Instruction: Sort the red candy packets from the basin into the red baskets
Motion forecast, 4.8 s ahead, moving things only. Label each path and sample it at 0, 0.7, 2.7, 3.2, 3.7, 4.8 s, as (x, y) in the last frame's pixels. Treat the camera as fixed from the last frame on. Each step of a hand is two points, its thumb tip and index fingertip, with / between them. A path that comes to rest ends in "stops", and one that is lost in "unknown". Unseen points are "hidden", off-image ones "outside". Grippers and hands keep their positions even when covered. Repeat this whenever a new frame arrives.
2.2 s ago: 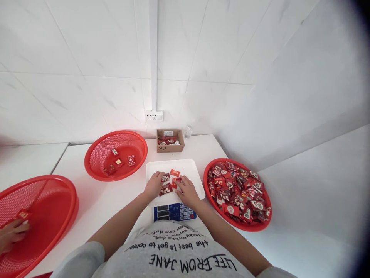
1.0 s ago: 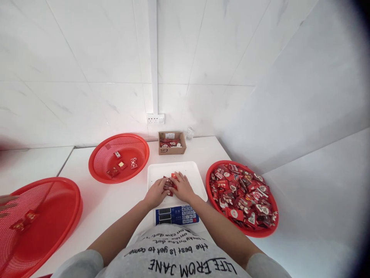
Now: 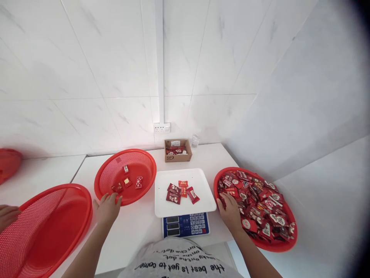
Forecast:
red plastic mesh basket: (125, 177) (124, 183) hidden (55, 227) stops
red plastic mesh basket: (44, 230) (44, 230) (44, 230) (44, 230) (95, 167) (126, 172)
left hand: (120, 197)/(118, 195) (103, 198)/(92, 191) unknown
right hand: (218, 200)/(218, 194) (221, 200)/(220, 195) (224, 196)/(223, 190) (220, 192)/(218, 186) (220, 194)/(218, 190) (217, 198)/(216, 193)

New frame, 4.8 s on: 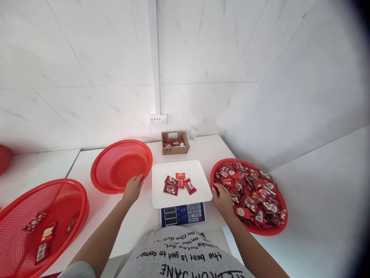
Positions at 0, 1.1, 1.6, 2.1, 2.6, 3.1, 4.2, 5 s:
pair of dark red candy packets: (171, 185) (136, 168) (131, 174) stops
bunch of orange and red candy packets: (184, 182) (184, 182) (184, 182) (182, 184) (173, 198) (129, 175) (120, 180) (120, 180)
dark red candy packet: hidden hidden hidden hidden hidden hidden (231, 186) (182, 177)
left hand: (143, 180)/(143, 175) (140, 165)/(137, 162) (184, 187)/(186, 180) (182, 182)/(180, 180) (177, 190)/(178, 194) (126, 169)/(127, 168) (160, 189)/(161, 186) (169, 194)/(169, 193)
right hand: (213, 188)/(212, 183) (214, 189)/(212, 184) (187, 188)/(185, 180) (184, 181)/(184, 180) (179, 189)/(176, 185) (212, 193)/(210, 187) (223, 183)/(222, 181) (225, 191)/(222, 182)

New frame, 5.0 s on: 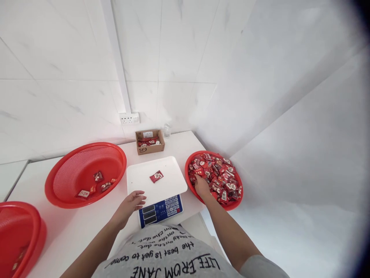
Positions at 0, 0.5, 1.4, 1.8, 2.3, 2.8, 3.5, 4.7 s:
red and white patterned candy packet: hidden (200, 176) (166, 200) (164, 184) (165, 187) (153, 192) stops
left hand: (144, 195)/(145, 194) (149, 197)/(149, 197) (169, 196)/(167, 203) (164, 182)/(162, 180) (166, 188)/(168, 179) (157, 194)/(158, 186) (153, 196)/(153, 188) (152, 194)/(152, 188)
right hand: (197, 182)/(195, 174) (199, 177)/(198, 171) (164, 191)/(170, 198) (170, 182)/(169, 180) (198, 186)/(195, 182) (201, 183)/(197, 177) (199, 178)/(197, 173) (215, 170)/(215, 175)

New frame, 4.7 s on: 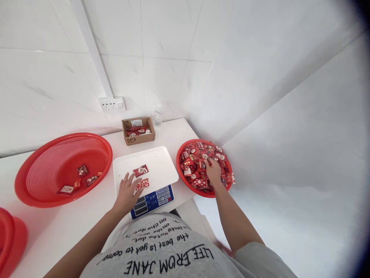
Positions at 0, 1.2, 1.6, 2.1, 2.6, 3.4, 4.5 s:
handful of red candy packets: (209, 162) (131, 187) (109, 188) (121, 188) (122, 189) (127, 189) (132, 187)
red candy packet with white label: hidden hidden (154, 170) (156, 170) (190, 165) hidden hidden
small red candy packet: hidden hidden (163, 172) (152, 178) stops
left hand: (141, 187)/(141, 180) (131, 181)/(132, 181) (108, 182)/(109, 181) (121, 183)/(122, 181) (122, 184)/(124, 182) (128, 184)/(129, 183) (134, 182)/(134, 181)

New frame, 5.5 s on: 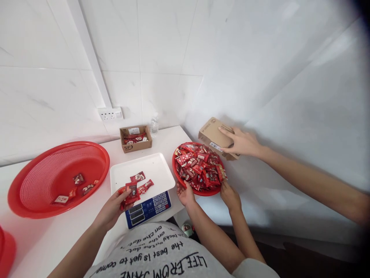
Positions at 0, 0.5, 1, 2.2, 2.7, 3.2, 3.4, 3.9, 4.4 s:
handful of red candy packets: (130, 194) (131, 194) (130, 196) (141, 199) (125, 204) (125, 206) (125, 206) (127, 205) (128, 204)
dark red candy packet: hidden hidden hidden (154, 193) (155, 198) (181, 178) (189, 178) hidden hidden
left hand: (132, 189)/(133, 189) (132, 189)/(132, 189) (132, 191)/(133, 190) (134, 191)/(139, 191) (125, 191)/(128, 197) (127, 193)/(126, 200) (128, 193)/(127, 200) (130, 192)/(129, 199) (130, 192)/(131, 197)
right hand: (220, 149)/(223, 131) (233, 139)/(239, 120) (201, 182)/(201, 174) (153, 191)/(151, 190) (151, 193)/(152, 195) (178, 179)/(178, 175) (187, 179)/(188, 175) (187, 179)/(183, 179) (189, 168)/(186, 165)

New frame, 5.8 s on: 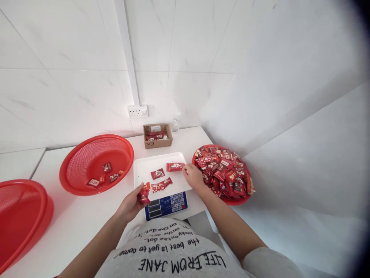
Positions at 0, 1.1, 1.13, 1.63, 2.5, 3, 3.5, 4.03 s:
handful of red candy packets: (144, 194) (144, 198) (144, 198) (141, 198) (147, 202) (158, 208) (160, 210) (169, 208)
large red candy packet: (175, 167) (167, 176) stops
left hand: (145, 184)/(147, 188) (144, 187)/(146, 192) (144, 187)/(146, 192) (142, 188)/(144, 192) (150, 191)/(148, 195) (159, 197)/(160, 197) (156, 190)/(155, 188) (162, 187)/(159, 174)
right hand: (185, 169)/(183, 170) (154, 190)/(151, 181) (153, 190)/(150, 181) (162, 180)/(164, 168) (156, 183)/(153, 180) (161, 189)/(147, 202) (219, 199)/(216, 201) (169, 194)/(161, 197)

